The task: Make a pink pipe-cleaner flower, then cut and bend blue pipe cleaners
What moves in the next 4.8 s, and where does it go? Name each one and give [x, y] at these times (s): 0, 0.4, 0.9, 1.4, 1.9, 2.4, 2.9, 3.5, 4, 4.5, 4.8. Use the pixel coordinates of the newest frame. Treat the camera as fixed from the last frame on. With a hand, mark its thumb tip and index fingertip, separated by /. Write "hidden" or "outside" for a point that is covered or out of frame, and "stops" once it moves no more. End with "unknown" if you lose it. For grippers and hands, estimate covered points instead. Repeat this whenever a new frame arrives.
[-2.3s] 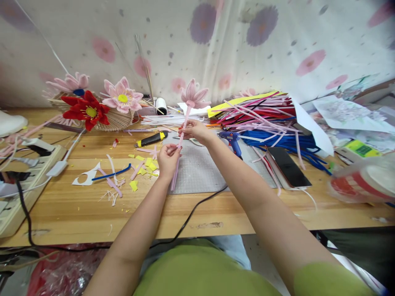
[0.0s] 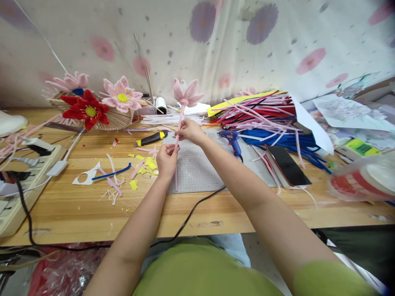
left hand: [179, 148]/[175, 146] [180, 146]/[177, 147] [182, 148]/[179, 146] [180, 148]/[178, 146] [182, 149]/[180, 145] [180, 147]/[179, 145] [183, 147]/[182, 145] [182, 148]/[181, 144] [184, 148]/[184, 144] stops
right hand: [175, 133]/[180, 127] [174, 130]/[181, 126] [179, 129]/[183, 125] [174, 129]/[184, 126] [179, 128]/[183, 125] [178, 126]/[184, 124] [180, 126]/[184, 124] [178, 126]/[185, 124] [182, 127]/[182, 125] stops

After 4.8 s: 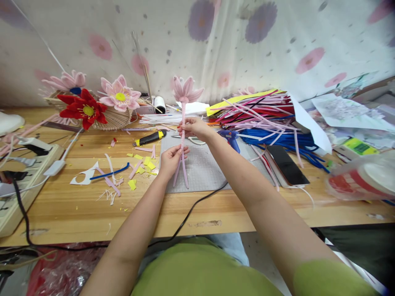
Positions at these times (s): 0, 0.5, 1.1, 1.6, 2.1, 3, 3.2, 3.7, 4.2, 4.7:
left hand: [185, 148]/[185, 146] [181, 148]/[177, 140] [183, 150]/[180, 148] [181, 147]/[178, 145] [181, 147]/[179, 145] [183, 148]/[181, 146] [182, 148]/[181, 145] [181, 149]/[179, 144] [184, 150]/[175, 139] [181, 148]/[175, 139]
right hand: [181, 127]/[181, 125] [178, 126]/[183, 125] [175, 127]/[184, 124] [178, 127]/[182, 123] [180, 127]/[183, 124] [180, 127]/[181, 126] [179, 125]/[182, 124] [174, 127]/[182, 124] stops

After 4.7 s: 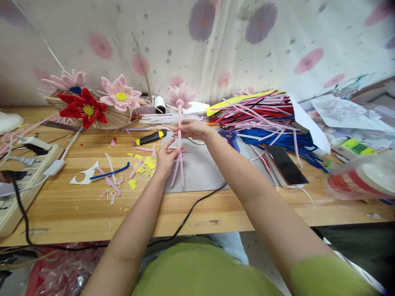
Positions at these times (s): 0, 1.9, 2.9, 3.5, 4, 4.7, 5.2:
pink pipe-cleaner flower with long stem: [180, 108] [177, 101] [181, 101] [182, 100] [178, 100] [180, 97] [177, 99]
left hand: [182, 147]/[175, 138] [182, 146]/[179, 139] [178, 145]/[172, 137] [178, 146]/[177, 146] [182, 148]/[180, 149] stops

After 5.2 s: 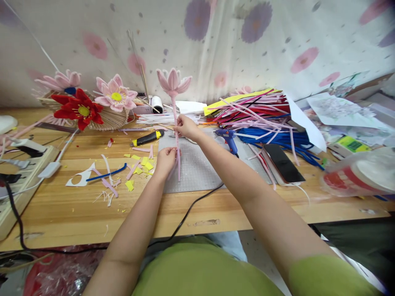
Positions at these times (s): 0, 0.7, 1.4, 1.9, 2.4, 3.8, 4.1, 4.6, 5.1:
pink pipe-cleaner flower with long stem: [173, 99] [170, 104] [163, 101] [151, 116] [133, 130] [133, 147] [131, 148] [128, 146] [128, 145]

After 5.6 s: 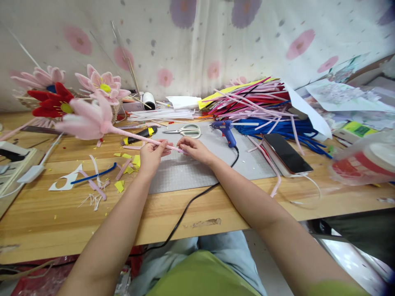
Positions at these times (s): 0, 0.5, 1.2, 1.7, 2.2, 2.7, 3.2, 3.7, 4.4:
pink pipe-cleaner flower with long stem: [112, 129] [108, 133] [110, 131] [111, 137] [110, 137] [111, 144] [109, 145] [110, 150] [106, 151]
right hand: [180, 146]/[178, 147] [175, 155]/[175, 151] [177, 149]/[176, 150] [177, 149]/[178, 150] [178, 145]/[178, 153] [181, 146]/[179, 147] [178, 147]/[179, 146] [179, 145]/[181, 148] [190, 141]/[189, 142]

